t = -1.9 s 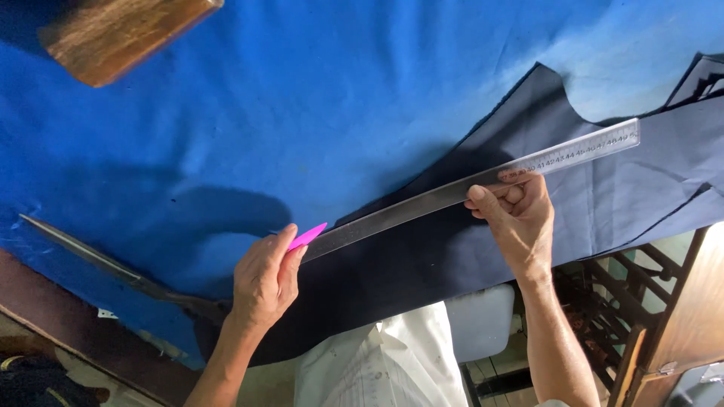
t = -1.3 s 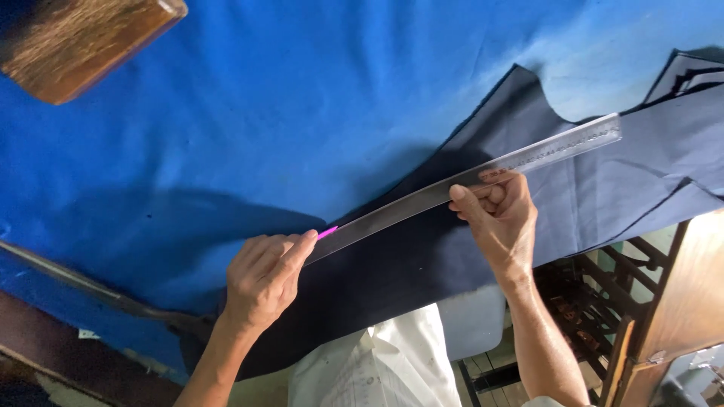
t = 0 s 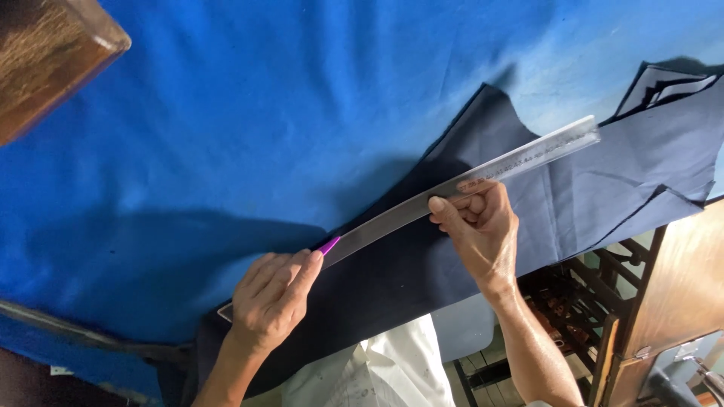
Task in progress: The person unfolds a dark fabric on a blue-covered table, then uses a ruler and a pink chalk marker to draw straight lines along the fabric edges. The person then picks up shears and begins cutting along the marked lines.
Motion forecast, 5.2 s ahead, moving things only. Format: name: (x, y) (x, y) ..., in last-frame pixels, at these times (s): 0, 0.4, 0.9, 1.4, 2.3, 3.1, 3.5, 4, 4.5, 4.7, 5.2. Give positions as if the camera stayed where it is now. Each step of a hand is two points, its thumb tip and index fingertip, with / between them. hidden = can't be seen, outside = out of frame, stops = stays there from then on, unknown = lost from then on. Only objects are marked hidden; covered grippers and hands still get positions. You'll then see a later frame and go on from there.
clear plastic ruler: (412, 210) (434, 190) (433, 193) (436, 189) (463, 163) (494, 136) (498, 128) (526, 101) (529, 94) (532, 91) (554, 64)
pink triangular tailor's chalk: (327, 246) (328, 246) (328, 247) (352, 232) (380, 214) (396, 203) (430, 172) (424, 179) (439, 164) (459, 145) (447, 156)
left hand: (315, 259)/(317, 254) (319, 257)/(319, 253) (318, 257)/(320, 253) (346, 242)/(346, 240) (374, 229)/(379, 220) (391, 225)/(397, 209) (426, 193)/(435, 177) (420, 203)/(430, 179) (433, 187)/(448, 162) (452, 168)/(470, 145) (443, 178)/(459, 154)
right hand: (435, 201)/(462, 193) (456, 182)/(480, 172) (451, 187)/(476, 178) (449, 186)/(476, 178) (473, 161)/(496, 156) (511, 128)/(534, 114) (510, 124)/(532, 114) (544, 93)/(567, 77) (547, 87)/(573, 72) (544, 89)/(568, 75) (577, 54)/(604, 32)

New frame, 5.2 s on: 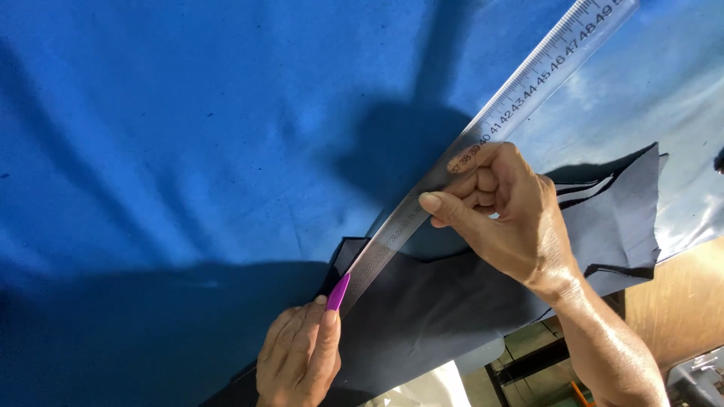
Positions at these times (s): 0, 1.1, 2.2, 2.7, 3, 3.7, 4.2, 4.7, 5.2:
clear plastic ruler: (419, 202) (497, 241) outside outside outside outside outside outside outside
pink triangular tailor's chalk: (338, 293) (206, 259) (109, 262) stops
dark navy fabric: (421, 311) (421, 311) (421, 311) (421, 311) (421, 311) (421, 311) (421, 311) (421, 311) (357, 299)
left hand: (339, 313)/(332, 312) (199, 284)/(164, 271) outside outside outside outside outside outside (373, 302)/(380, 299)
right hand: (427, 205)/(456, 175) (538, 258)/(511, 228) outside outside outside outside outside outside outside

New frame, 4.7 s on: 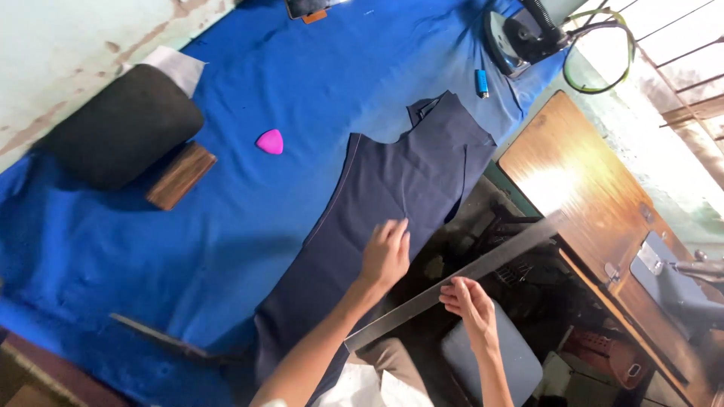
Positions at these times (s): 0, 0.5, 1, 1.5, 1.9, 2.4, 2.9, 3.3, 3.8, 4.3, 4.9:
clear plastic ruler: (458, 280) (438, 238) (406, 197) (353, 222) (350, 204) (351, 200) (348, 203) (350, 201) (350, 201) (345, 194) (348, 195)
pink triangular tailor's chalk: (270, 142) (270, 142) (270, 142) (270, 142) (270, 142) (272, 170) (286, 234) (292, 233) (292, 229) (298, 226) (304, 230)
dark navy fabric: (356, 240) (375, 224) (369, 240) stops
left hand: (405, 237)/(406, 221) (374, 161)/(376, 155) (309, 175)/(309, 164) (214, 244)/(212, 237) (286, 150)/(256, 126) (271, 169)/(269, 171) (285, 242)/(281, 228) (290, 239)/(290, 228) (288, 236)/(292, 224) (293, 235)/(295, 220) (298, 243)/(299, 228)
right hand: (458, 285)/(449, 283) (441, 235)/(434, 239) (406, 193)/(402, 207) (356, 211)/(363, 210) (344, 210)/(355, 203) stops

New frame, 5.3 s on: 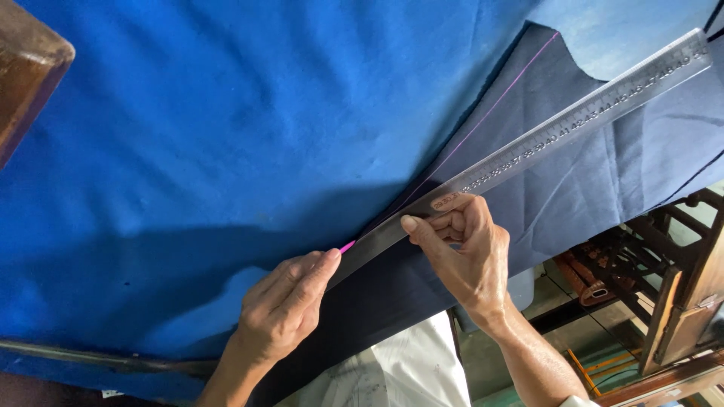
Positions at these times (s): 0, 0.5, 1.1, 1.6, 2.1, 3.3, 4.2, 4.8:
clear plastic ruler: (439, 198) (483, 166) (483, 166) (517, 134) (516, 130) (556, 86) (589, 42) outside
pink triangular tailor's chalk: (345, 248) (348, 250) (369, 234) (365, 236) (379, 225) (422, 185) (436, 168) (429, 172)
left hand: (329, 267)/(333, 254) (332, 268)/(335, 257) (358, 252)/(363, 242) (354, 255)/(355, 243) (371, 245)/(372, 233) (416, 207)/(422, 188) (432, 194)/(440, 167) (427, 194)/(431, 167)
right hand: (406, 222)/(437, 216) (440, 196)/(471, 184) (443, 198)/(473, 184) (477, 165)/(509, 151) (477, 165)/(510, 149) (510, 130)/(542, 109) (549, 85)/(584, 59) (591, 33)/(622, 4)

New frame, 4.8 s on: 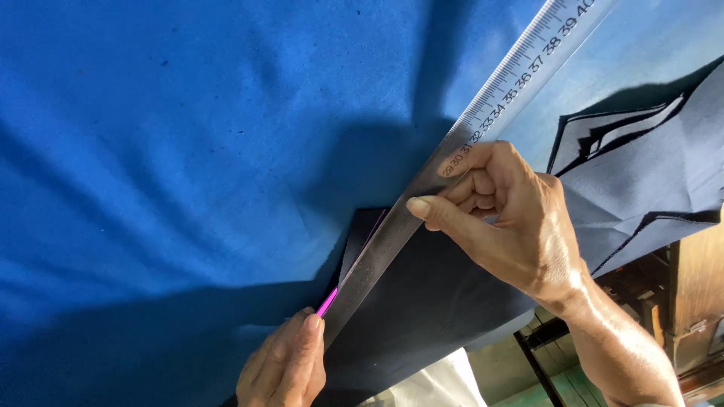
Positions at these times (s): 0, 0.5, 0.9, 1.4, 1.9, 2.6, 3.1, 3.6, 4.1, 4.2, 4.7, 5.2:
clear plastic ruler: (446, 164) (443, 165) (463, 130) (455, 132) (468, 111) (468, 111) (514, 154) outside stops
pink triangular tailor's chalk: (326, 303) (336, 288) (339, 283) (339, 279) (345, 267) (364, 236) (251, 180) (276, 181) stops
dark navy fabric: (419, 300) (419, 300) (419, 300) (419, 300) (419, 300) (419, 300) (419, 300) (419, 300) (367, 256) (363, 263) (359, 269) (370, 259)
left hand: (323, 327)/(311, 318) (332, 310)/(323, 303) (337, 305)/(327, 293) (340, 300)/(329, 290) (350, 288)/(337, 275) (365, 263)/(355, 249) (240, 208)/(198, 180) outside outside outside outside outside
right hand: (416, 212)/(446, 177) (414, 211)/(448, 178) (432, 183)/(461, 145) (429, 179)/(460, 140) (442, 160)/(471, 119) (439, 157)/(473, 115) (555, 101)/(554, 104) (568, 151)/(529, 142) (429, 262)/(440, 237) (442, 275)/(442, 266) (465, 363)/(439, 355) (472, 379)/(472, 386)

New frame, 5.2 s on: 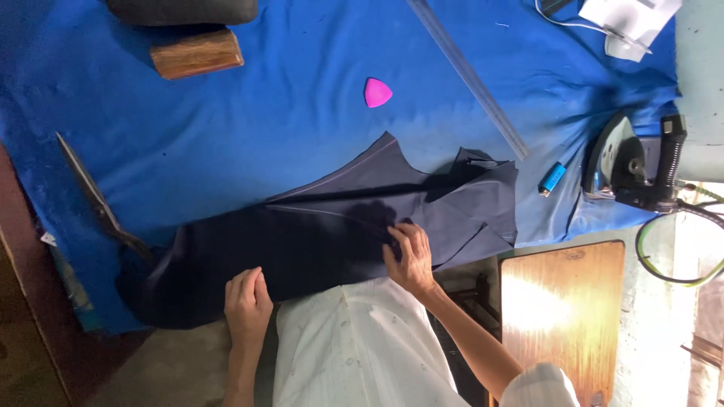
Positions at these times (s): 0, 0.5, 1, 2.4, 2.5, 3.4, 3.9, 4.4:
dark navy fabric: (328, 240) (321, 239) (320, 238) (330, 239) (329, 238) (329, 237) (323, 232) (340, 230)
left hand: (258, 275)/(259, 269) (243, 263)/(245, 257) (240, 260)/(240, 252) (248, 263)/(254, 248) (244, 259)/(248, 242) (239, 264)/(245, 250) (237, 258)/(242, 242) (239, 262)/(237, 246)
right hand: (386, 245)/(390, 231) (382, 257)/(388, 258) (383, 229)/(399, 232) (416, 262)/(426, 258) (416, 263)/(426, 259) (405, 260)/(421, 257) (389, 237)/(400, 252) (456, 240)/(465, 233)

